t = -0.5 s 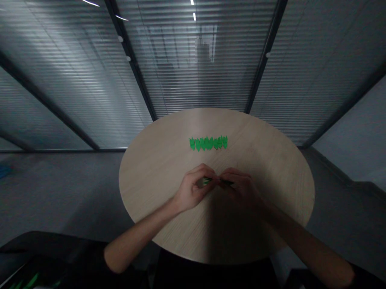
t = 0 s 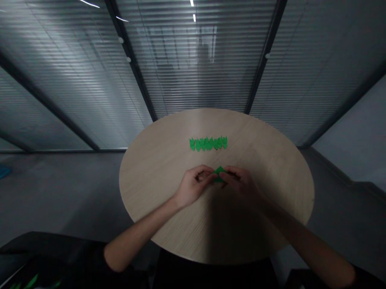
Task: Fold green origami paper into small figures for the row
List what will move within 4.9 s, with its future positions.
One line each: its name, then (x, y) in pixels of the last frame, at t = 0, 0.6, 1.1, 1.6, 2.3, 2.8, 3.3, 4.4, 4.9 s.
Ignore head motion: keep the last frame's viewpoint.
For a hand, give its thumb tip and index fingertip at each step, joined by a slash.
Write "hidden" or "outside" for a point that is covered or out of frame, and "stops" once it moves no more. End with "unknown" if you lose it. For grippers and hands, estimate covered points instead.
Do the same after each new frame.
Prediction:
right hand: (219, 174)/(217, 179) (219, 178)/(219, 170) (221, 176)/(220, 171) (220, 176)/(218, 175) (225, 171)/(226, 173) (224, 173)/(225, 174) (225, 171)/(228, 174) stops

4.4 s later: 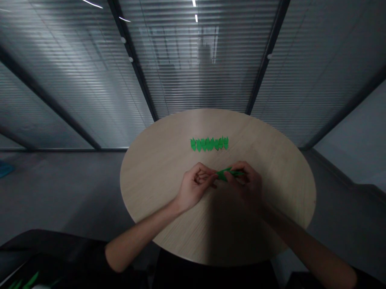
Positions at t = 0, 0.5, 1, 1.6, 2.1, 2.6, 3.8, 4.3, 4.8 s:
green origami paper: (224, 173) (225, 173) (224, 173) (225, 173) (225, 174) (224, 173) (217, 173) (216, 174) (216, 180)
left hand: (218, 177)/(212, 177) (218, 177)/(212, 176) (219, 177)/(210, 173) (220, 177)/(211, 171) (222, 178)/(214, 173) (219, 177)/(215, 174) (217, 175)/(215, 177) (216, 176)/(212, 179) (216, 186)/(219, 178)
right hand: (225, 173)/(231, 175) (226, 173)/(231, 175) (225, 173)/(231, 176) (224, 174)/(231, 172) (222, 176)/(228, 172) (221, 175)/(229, 170) (220, 177)/(221, 172) (223, 175)/(223, 175) (223, 179)/(221, 180)

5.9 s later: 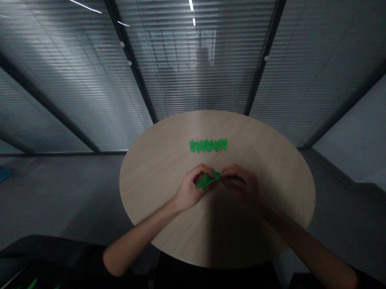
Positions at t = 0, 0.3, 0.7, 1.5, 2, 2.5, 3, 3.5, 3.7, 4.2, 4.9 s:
green origami paper: (209, 179) (207, 177) (204, 176) (202, 176) (202, 176) (202, 176) (203, 177) (205, 177) (205, 178) (207, 179) (208, 180)
left hand: (218, 182)/(214, 179) (216, 180)/(212, 177) (215, 177)/(209, 177) (213, 175)/(207, 176) (213, 175)/(205, 175) (214, 175)/(206, 176) (214, 176)/(207, 177) (214, 176)/(209, 175) (215, 177)/(209, 176) (215, 180)/(212, 178) (216, 181)/(215, 178)

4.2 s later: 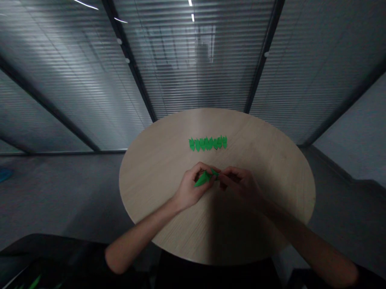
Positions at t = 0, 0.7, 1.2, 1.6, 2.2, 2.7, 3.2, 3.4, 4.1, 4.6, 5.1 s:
green origami paper: (206, 177) (207, 178) (208, 179) (209, 180) (214, 172) (217, 170) (215, 169) (215, 171) (220, 176) stops
left hand: (215, 178)/(212, 176) (216, 179)/(215, 176) (217, 181)/(215, 177) (217, 182)/(216, 178) (218, 183)/(218, 171) (213, 179)/(213, 173) (209, 172)/(209, 172) (209, 171)/(208, 171) (215, 184)/(216, 177) (213, 178)/(216, 175) (212, 176)/(210, 174)
right hand: (219, 176)/(221, 183) (218, 176)/(220, 183) (218, 178)/(221, 186) (218, 178)/(221, 186) (220, 174)/(221, 179) (222, 174)/(224, 178) (225, 171)/(223, 182) (222, 172)/(223, 163) (221, 179)/(220, 170) (223, 179)/(220, 170) (222, 176)/(221, 172)

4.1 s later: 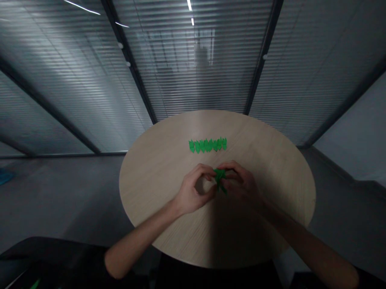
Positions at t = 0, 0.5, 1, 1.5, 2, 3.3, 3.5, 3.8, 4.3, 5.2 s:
left hand: (215, 186)/(216, 179) (213, 180)/(216, 177) (212, 178)/(210, 176) (209, 178)/(210, 173) (209, 179)/(210, 175) (210, 183)/(214, 180) (210, 182)/(214, 179) (210, 182)/(213, 179) (210, 180)/(212, 177) (210, 174)/(211, 167)
right hand: (221, 180)/(220, 171) (223, 181)/(219, 172) (222, 178)/(221, 174) (222, 180)/(221, 175) (221, 181)/(221, 176) (220, 182)/(219, 184) (220, 183)/(218, 183) (221, 182)/(219, 184) (221, 179)/(219, 181) (223, 173)/(223, 174)

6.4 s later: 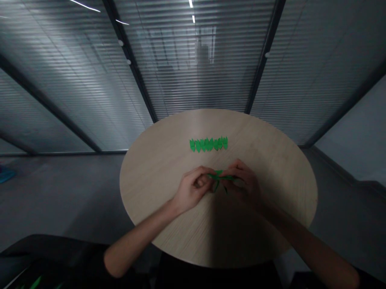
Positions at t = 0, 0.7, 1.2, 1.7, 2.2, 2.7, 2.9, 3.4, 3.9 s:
green origami paper: (218, 177) (220, 174) (223, 172) (224, 172) (226, 173) (226, 176) stops
left hand: (213, 179)/(216, 175) (214, 181)/(213, 178) (215, 179)/(211, 178) (216, 179)/(214, 178) (217, 180)/(211, 179) stops
right hand: (222, 180)/(220, 178) (224, 177)/(222, 175) (224, 176)/(226, 176) (224, 177)/(223, 176) (225, 175)/(230, 178) (225, 176)/(230, 176) (223, 178)/(227, 176) (224, 178)/(229, 180) (225, 178)/(228, 176)

